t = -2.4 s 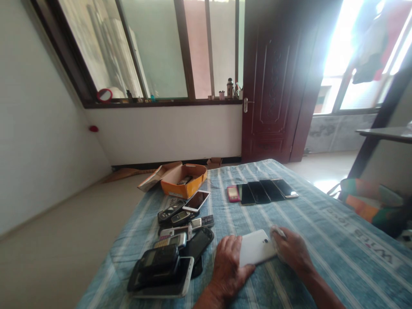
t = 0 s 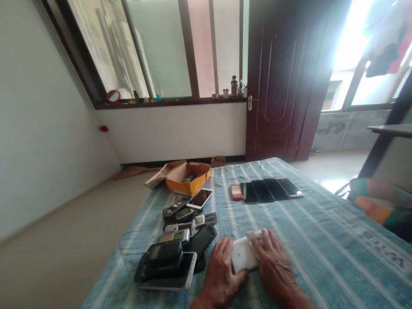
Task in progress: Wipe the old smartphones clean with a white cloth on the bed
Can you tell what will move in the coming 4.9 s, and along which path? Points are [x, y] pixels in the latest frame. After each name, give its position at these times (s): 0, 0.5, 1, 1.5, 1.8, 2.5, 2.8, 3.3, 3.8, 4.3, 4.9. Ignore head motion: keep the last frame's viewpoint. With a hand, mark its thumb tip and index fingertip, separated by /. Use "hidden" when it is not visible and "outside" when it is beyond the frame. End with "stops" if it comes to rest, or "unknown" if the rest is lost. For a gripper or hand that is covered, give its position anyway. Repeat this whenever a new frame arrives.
white cloth: [255, 239] [256, 235] [243, 247] [244, 248] [242, 252] [253, 243] [244, 256] [245, 264] [244, 264] [251, 262] [256, 258]
left hand: [241, 271]/[233, 241] [242, 273]/[231, 241] [242, 274]/[232, 242] [243, 277]/[231, 241] [242, 278]/[232, 242] [246, 281]/[233, 242] [245, 282]/[236, 243] [246, 282]/[234, 243] [246, 285]/[237, 243] [244, 287]/[238, 242] [244, 278]/[239, 253]
right hand: [264, 257]/[252, 239] [265, 252]/[255, 236] [251, 259]/[240, 244] [252, 261]/[243, 245] [251, 265]/[239, 250] [258, 261]/[250, 243] [253, 271]/[242, 251] [251, 267]/[241, 258] [252, 271]/[239, 264] [258, 268]/[244, 260] [264, 267]/[249, 255]

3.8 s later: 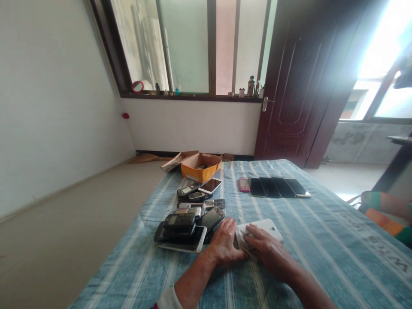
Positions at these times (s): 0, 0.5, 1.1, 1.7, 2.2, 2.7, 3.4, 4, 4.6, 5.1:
white cloth: [247, 241] [253, 241] [257, 240] [252, 243] [253, 242] [249, 242] [252, 240] [242, 235] [265, 239] [251, 240]
left hand: [246, 259]/[241, 226] [245, 261]/[242, 225] [246, 254]/[242, 233] [245, 254]/[242, 233] [248, 249]/[241, 232] [247, 246]/[241, 233] [244, 249]/[242, 230] stops
right hand: [254, 248]/[242, 241] [259, 247]/[246, 239] [264, 248]/[251, 237] [256, 248]/[246, 239] [258, 249]/[247, 238] [251, 247]/[243, 237] [256, 248]/[246, 236] [245, 247]/[240, 235] [269, 245]/[258, 232] [254, 247]/[247, 235]

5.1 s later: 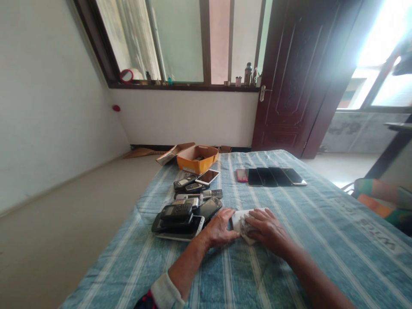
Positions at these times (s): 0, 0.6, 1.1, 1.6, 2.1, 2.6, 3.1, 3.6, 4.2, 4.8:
white cloth: [247, 227] [268, 224] [249, 224] [259, 223] [248, 221] [249, 209] [240, 212] [256, 206] [262, 205] [258, 207]
left hand: [239, 237]/[239, 219] [237, 239]/[239, 216] [238, 239]/[239, 219] [239, 239]/[239, 219] [238, 237]/[241, 218] [238, 237]/[240, 220] [239, 237]/[241, 217] [239, 239]/[241, 216] [238, 237]/[242, 213] [238, 235]/[244, 212]
right hand: [251, 234]/[243, 223] [272, 229]/[261, 215] [252, 232]/[246, 223] [262, 230]/[255, 214] [251, 227]/[246, 213] [250, 213]/[250, 209] [241, 215]/[243, 215] [257, 209]/[260, 211] [262, 206]/[267, 212] [255, 205]/[260, 211]

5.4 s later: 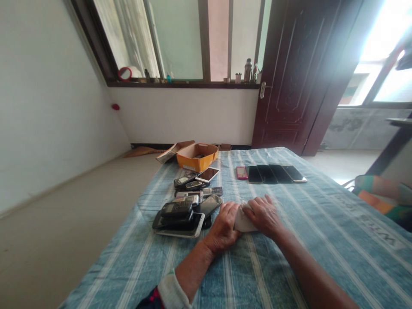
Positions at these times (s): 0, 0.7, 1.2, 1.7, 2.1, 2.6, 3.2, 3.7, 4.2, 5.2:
white smartphone: [256, 217] [256, 218] [257, 219] [259, 222] [260, 222] [260, 223] [261, 226] stops
left hand: [239, 230]/[245, 207] [240, 229]/[243, 204] [240, 230]/[244, 204] [240, 229]/[245, 203] [243, 229]/[246, 204] [243, 229]/[246, 207] [242, 231]/[246, 209] [239, 213]/[247, 207] [236, 211]/[241, 212] [232, 212]/[238, 213]
right hand: [245, 208]/[250, 211] [246, 208]/[251, 212] [247, 207]/[253, 213] [241, 209]/[244, 213] [243, 209]/[246, 214] [242, 210]/[247, 214] [244, 209]/[249, 215] [242, 211]/[248, 215] [238, 214]/[247, 217] [238, 215]/[246, 218]

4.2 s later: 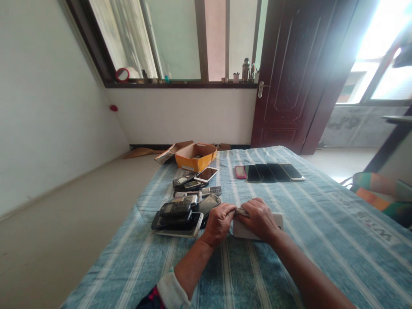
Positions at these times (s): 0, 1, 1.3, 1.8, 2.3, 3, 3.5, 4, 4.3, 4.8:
left hand: [234, 210]/[239, 211] [231, 211]/[236, 212] [232, 212]/[240, 208] [230, 211]/[237, 209] [229, 211]/[232, 205] [230, 217]/[235, 205] [228, 212]/[231, 208] [240, 235]/[242, 216] [245, 244]/[239, 204] [244, 244]/[241, 205]

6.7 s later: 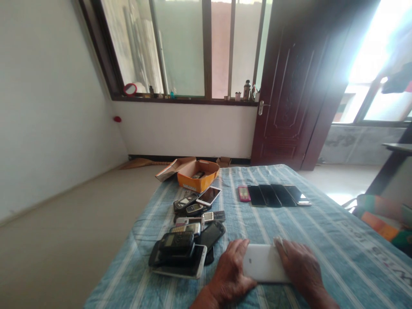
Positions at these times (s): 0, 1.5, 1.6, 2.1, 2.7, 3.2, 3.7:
white smartphone: [267, 263] [261, 254] [261, 253] [257, 249] stops
white cloth: [279, 245] [279, 246] [277, 247] [268, 241] [250, 246] [248, 245] [255, 236]
left hand: [252, 285]/[251, 242] [247, 274]/[246, 240] [247, 273]/[246, 241] [245, 270]/[243, 239] [244, 267]/[243, 239] [246, 267]/[244, 243] [246, 270]/[243, 243]
right hand: [279, 242]/[281, 250] [282, 248]/[280, 251] [280, 249]/[277, 249] [275, 257]/[268, 248] [258, 257]/[252, 242] [257, 253]/[249, 238] [259, 247]/[254, 234]

